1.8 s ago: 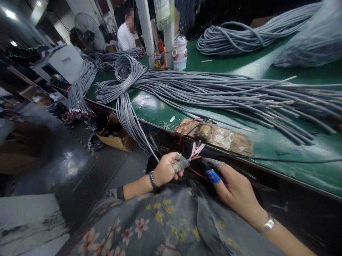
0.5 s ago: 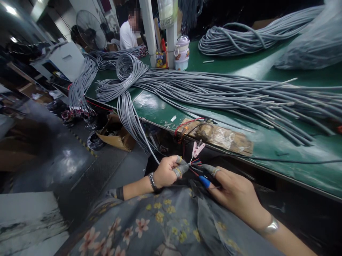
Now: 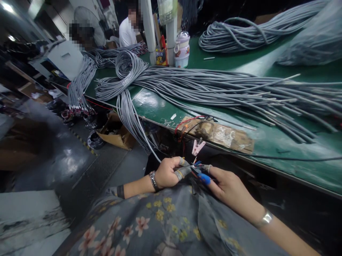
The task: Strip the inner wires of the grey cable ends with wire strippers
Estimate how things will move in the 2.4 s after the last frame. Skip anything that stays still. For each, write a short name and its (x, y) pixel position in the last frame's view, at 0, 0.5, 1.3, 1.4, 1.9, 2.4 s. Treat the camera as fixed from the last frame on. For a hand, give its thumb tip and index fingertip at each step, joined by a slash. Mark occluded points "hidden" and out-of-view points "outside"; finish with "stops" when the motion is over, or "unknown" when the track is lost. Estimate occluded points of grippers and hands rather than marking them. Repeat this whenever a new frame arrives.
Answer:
scissors with red cord: (204, 175) (204, 174) (208, 169) (216, 164) (210, 172) (207, 173)
right hand: (200, 175)/(201, 179) (200, 173)/(204, 182) (205, 170)/(208, 179) (213, 165)/(214, 175) (208, 173)/(213, 180) (203, 174)/(211, 182)

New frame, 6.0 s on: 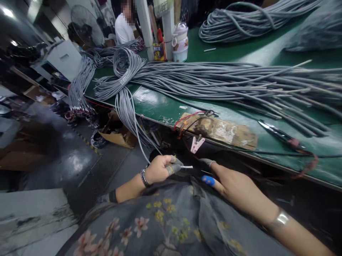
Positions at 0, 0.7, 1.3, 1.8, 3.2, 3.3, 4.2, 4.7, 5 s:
grey multi-core cable: (146, 159) (148, 156) (148, 157) (148, 158) (149, 161) (149, 160) (152, 160) (156, 159) (155, 160)
thin metal blade: (206, 172) (197, 166) (198, 168) (198, 168) hidden hidden hidden hidden hidden
left hand: (182, 169)/(181, 168) (185, 165)/(182, 166) (186, 167)/(183, 168) (185, 168)/(182, 167) (189, 172)/(181, 171) (188, 170)/(181, 170) (187, 168)/(185, 169) (192, 173)/(189, 173) (189, 177)/(187, 175)

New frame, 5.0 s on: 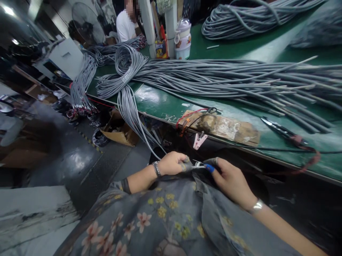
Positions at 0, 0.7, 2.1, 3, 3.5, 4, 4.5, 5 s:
grey multi-core cable: (157, 156) (159, 159) (155, 158) (151, 160) (159, 159) (162, 156) (159, 157) (156, 153)
left hand: (191, 173)/(189, 172) (198, 169)/(192, 166) (188, 167)/(184, 169) (183, 166)/(179, 168) (202, 166)/(191, 165) (200, 171)/(190, 168) (200, 175)/(188, 170) (187, 156)/(181, 160)
right hand: (209, 165)/(208, 168) (196, 164)/(201, 167) (205, 164)/(213, 171) (239, 154)/(232, 173) (196, 163)/(199, 164) (197, 163)/(202, 166) (195, 169)/(199, 168) (199, 160)/(196, 156)

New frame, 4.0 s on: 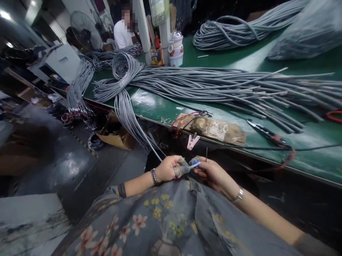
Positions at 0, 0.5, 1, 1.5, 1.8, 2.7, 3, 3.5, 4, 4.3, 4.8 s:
grey multi-core cable: (159, 158) (155, 158) (152, 155) (154, 158) (154, 155) (155, 151) (156, 152) (148, 145) (154, 146) stops
left hand: (194, 171)/(185, 168) (194, 175)/(184, 170) (182, 157)/(177, 161) (188, 162)/(179, 164) (181, 154)/(175, 160) (183, 172)/(184, 174) (184, 174)/(184, 173) (178, 158)/(178, 156) (186, 153)/(184, 152) (188, 154)/(184, 154) (184, 163)/(182, 163)
right hand: (192, 163)/(196, 166) (190, 169)/(194, 168) (194, 160)/(191, 157) (192, 163)/(190, 163) (196, 167)/(193, 167) (200, 152)/(207, 168) (185, 171)/(197, 177) (207, 139)/(198, 153) (195, 135)/(193, 145) (195, 134)/(192, 145) (202, 138)/(194, 151)

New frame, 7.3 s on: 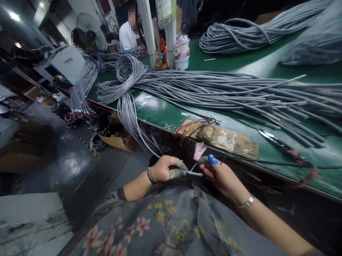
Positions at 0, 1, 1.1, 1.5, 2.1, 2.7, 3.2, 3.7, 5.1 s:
grey multi-core cable: (157, 156) (150, 162) (150, 162) (154, 163) (157, 160) (157, 164) (155, 160) (157, 161) (156, 166)
scissors with red cord: (284, 147) (284, 147) (284, 147) (284, 147) (284, 147) (284, 147) (280, 138) (215, 173) (212, 172)
thin metal blade: hidden (202, 170) (203, 170) (208, 170) (215, 169) hidden hidden hidden hidden
left hand: (188, 177)/(185, 173) (188, 175)/(183, 171) (189, 177)/(183, 172) (192, 180)/(183, 178) (189, 180)/(186, 178) (186, 178)/(187, 176) (189, 168)/(183, 168) (198, 165)/(188, 166) (199, 178)/(189, 172)
right hand: (208, 154)/(200, 167) (207, 173)/(210, 177) (208, 175)/(206, 176) (194, 175)/(200, 179) (195, 178)/(201, 183) (205, 176)/(205, 181) (279, 142)/(288, 152) (223, 177)/(211, 170) (198, 169)/(200, 170)

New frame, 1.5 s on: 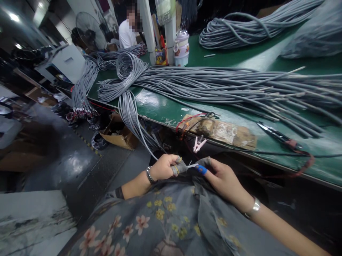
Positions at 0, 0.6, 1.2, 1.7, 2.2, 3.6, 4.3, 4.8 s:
scissors with red cord: (282, 138) (282, 138) (282, 138) (279, 130) (214, 164) (211, 162) (209, 161) (207, 163)
thin metal blade: (207, 162) (214, 161) hidden hidden hidden hidden hidden hidden
left hand: (192, 172)/(184, 171) (189, 173)/(187, 171) (186, 171)/(187, 170) (189, 159)/(184, 161) (197, 156)/(188, 159) (198, 168)/(189, 164) (191, 157)/(184, 161) (189, 156)/(183, 160)
right hand: (194, 167)/(199, 171) (195, 170)/(201, 175) (205, 167)/(205, 172) (278, 134)/(287, 143) (222, 168)/(210, 162) (198, 160)/(199, 162) (203, 160)/(200, 159) (207, 163)/(204, 165)

